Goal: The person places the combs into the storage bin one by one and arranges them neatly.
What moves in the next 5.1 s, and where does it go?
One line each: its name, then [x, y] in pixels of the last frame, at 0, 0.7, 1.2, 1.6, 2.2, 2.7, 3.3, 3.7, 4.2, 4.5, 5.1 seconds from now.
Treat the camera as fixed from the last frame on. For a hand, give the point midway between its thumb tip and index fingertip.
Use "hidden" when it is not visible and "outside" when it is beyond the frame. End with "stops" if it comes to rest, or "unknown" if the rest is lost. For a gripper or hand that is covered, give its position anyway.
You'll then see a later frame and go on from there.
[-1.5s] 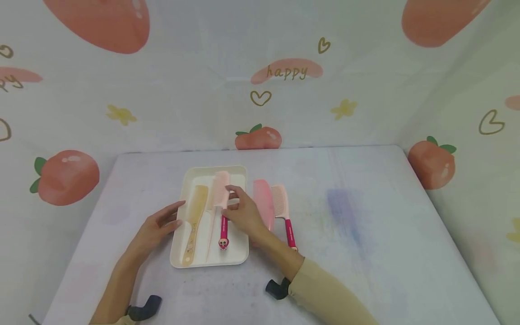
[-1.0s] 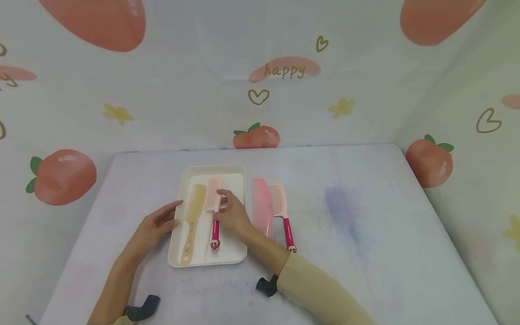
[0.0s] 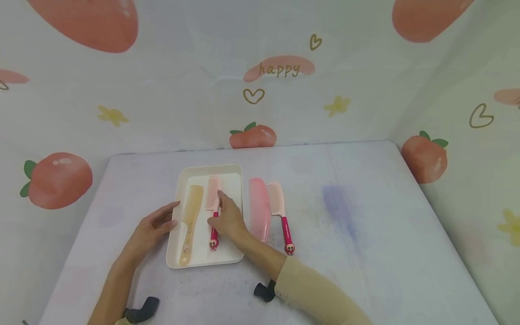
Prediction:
right hand: [211, 206] [220, 200] [243, 193] [254, 190] [272, 191] [284, 195] [280, 205] [281, 207] [281, 206] [279, 207] [272, 207]

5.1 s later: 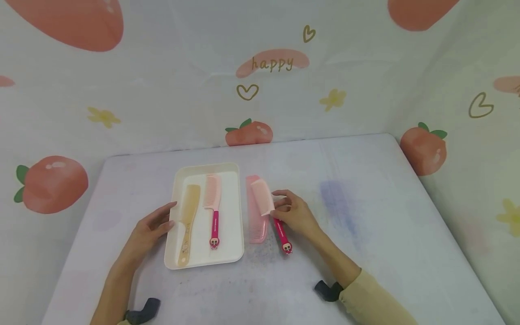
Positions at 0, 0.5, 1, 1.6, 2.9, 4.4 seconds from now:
light pink comb with magenta handle: [275, 216] [265, 212] [256, 208] [240, 206] [230, 208] [229, 216]
right hand: [269, 204] [260, 202] [249, 196] [232, 196] [223, 198] [233, 199]

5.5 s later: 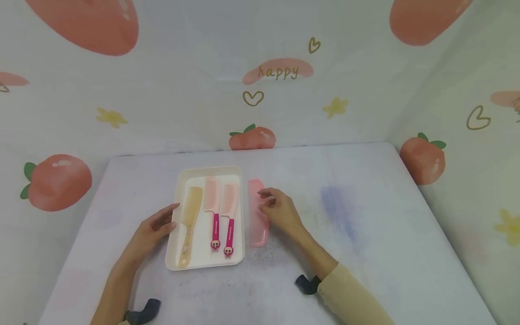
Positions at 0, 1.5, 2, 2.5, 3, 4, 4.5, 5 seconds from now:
wide pink handleless comb: [258, 212] [257, 213] [256, 212] [257, 211] [259, 210] [255, 202] [241, 206] [227, 210]
right hand: [257, 200] [256, 208] [255, 207] [260, 201] [261, 201] [259, 196] [245, 200] [230, 203]

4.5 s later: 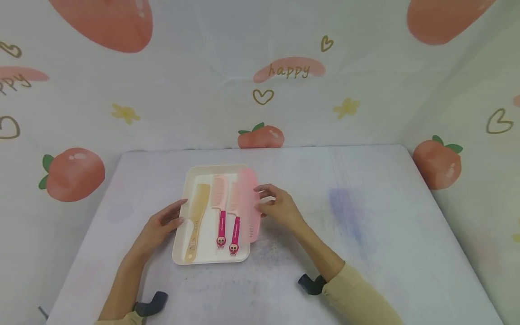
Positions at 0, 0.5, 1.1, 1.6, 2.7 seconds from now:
wide pink handleless comb: [249, 204] [235, 207] [220, 209] [210, 209] [210, 212]
right hand: [252, 199] [237, 201] [221, 202] [211, 201] [207, 205]

